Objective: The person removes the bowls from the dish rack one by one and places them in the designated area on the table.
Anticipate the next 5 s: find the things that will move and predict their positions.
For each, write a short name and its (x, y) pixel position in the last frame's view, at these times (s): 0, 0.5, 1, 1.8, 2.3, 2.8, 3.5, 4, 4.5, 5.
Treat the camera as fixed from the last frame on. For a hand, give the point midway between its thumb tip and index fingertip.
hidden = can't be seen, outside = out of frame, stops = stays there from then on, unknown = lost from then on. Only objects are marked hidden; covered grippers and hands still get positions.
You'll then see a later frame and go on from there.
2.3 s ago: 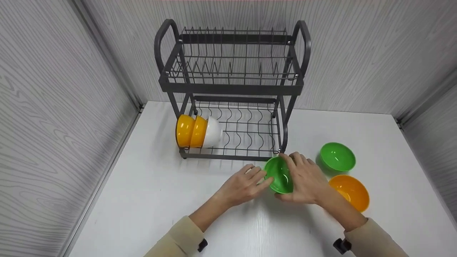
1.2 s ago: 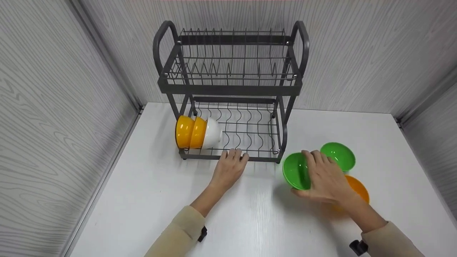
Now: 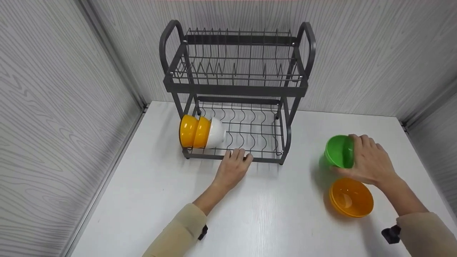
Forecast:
right hand: (338, 149) (340, 148) (337, 150) (335, 154) (334, 152) (332, 144) (304, 135) (290, 137) (284, 141) (284, 140)

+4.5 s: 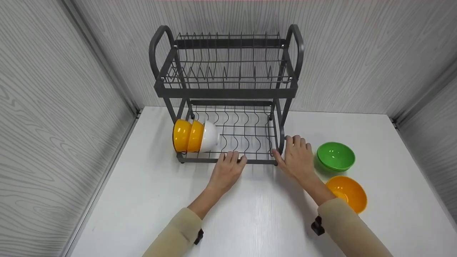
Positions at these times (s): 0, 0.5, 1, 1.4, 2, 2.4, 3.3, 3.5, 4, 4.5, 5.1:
left hand: (236, 155) (236, 156) (238, 157) (232, 151) (226, 142) (218, 135) (213, 136) (213, 136) (212, 134) (214, 134) (217, 134)

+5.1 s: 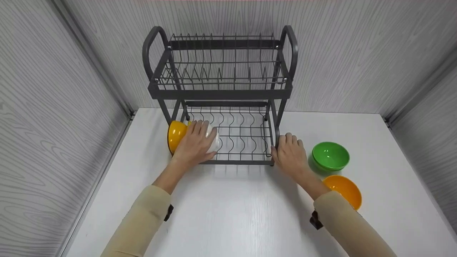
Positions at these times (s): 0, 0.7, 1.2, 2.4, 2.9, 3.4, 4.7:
white bowl: (211, 140) (215, 140) (224, 148) (243, 161) (248, 164) (252, 171) (261, 180)
left hand: (212, 136) (217, 137) (228, 147) (247, 162) (253, 166) (257, 175) (261, 187)
right hand: (275, 142) (275, 142) (275, 142) (273, 141) (274, 142) (267, 159) (264, 173)

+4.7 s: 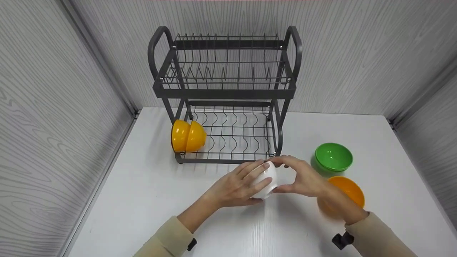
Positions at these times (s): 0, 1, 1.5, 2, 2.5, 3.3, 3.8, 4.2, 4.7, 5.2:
white bowl: (264, 180) (272, 182) (270, 181) (272, 184) (274, 187) (275, 189) (281, 189) (288, 194) (294, 201) (294, 203)
left hand: (264, 187) (258, 185) (259, 191) (260, 194) (262, 197) (265, 198) (255, 183) (239, 165) (228, 158) (225, 156)
right hand: (266, 173) (281, 177) (278, 181) (279, 183) (272, 184) (267, 184) (274, 185) (281, 190) (286, 197) (284, 199)

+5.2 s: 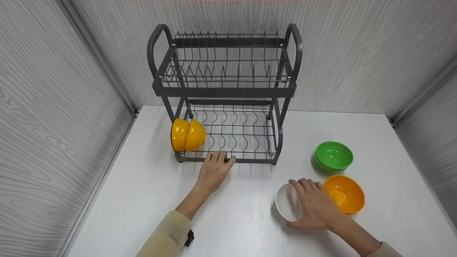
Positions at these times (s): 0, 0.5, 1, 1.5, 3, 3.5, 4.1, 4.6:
right hand: (284, 198) (284, 198) (283, 197) (283, 197) (276, 142) (277, 137) stops

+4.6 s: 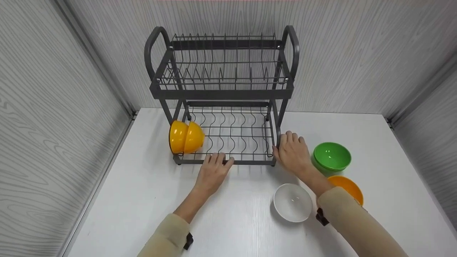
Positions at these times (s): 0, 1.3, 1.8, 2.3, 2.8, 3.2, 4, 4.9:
left hand: (224, 157) (210, 149) (197, 142) (195, 138) (197, 133) stops

